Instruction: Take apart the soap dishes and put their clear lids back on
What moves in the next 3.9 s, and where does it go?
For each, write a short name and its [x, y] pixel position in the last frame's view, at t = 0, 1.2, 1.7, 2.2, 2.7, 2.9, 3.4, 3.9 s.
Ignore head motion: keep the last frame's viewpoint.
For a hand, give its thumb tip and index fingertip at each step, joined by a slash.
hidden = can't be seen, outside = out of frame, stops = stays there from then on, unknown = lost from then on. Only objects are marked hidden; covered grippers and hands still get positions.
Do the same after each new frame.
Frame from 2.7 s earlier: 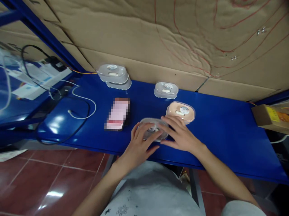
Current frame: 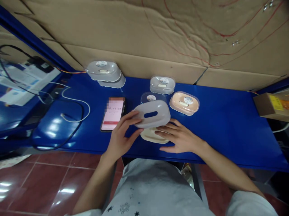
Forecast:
clear soap dish lid with sticker: [153, 99] [153, 99] [157, 107] [155, 119] [150, 124] [150, 126] [151, 123] [151, 121]
gray slotted soap dish shell: [151, 115] [152, 136] [151, 135] [151, 131] [151, 129] [151, 130] [151, 126] [152, 125]
left hand: [141, 128]/[141, 120] [145, 147]/[143, 134] [144, 147]/[142, 134] [147, 144]/[138, 123] [147, 140]/[136, 119] [148, 141]/[138, 119] [144, 133]/[137, 115] [142, 127]/[145, 121]
right hand: [162, 148]/[154, 135] [166, 121]/[160, 111] [163, 122]/[160, 108] [169, 123]/[162, 114] [160, 139]/[153, 129] [159, 140]/[152, 133] [159, 136]/[156, 128] [161, 135]/[161, 127]

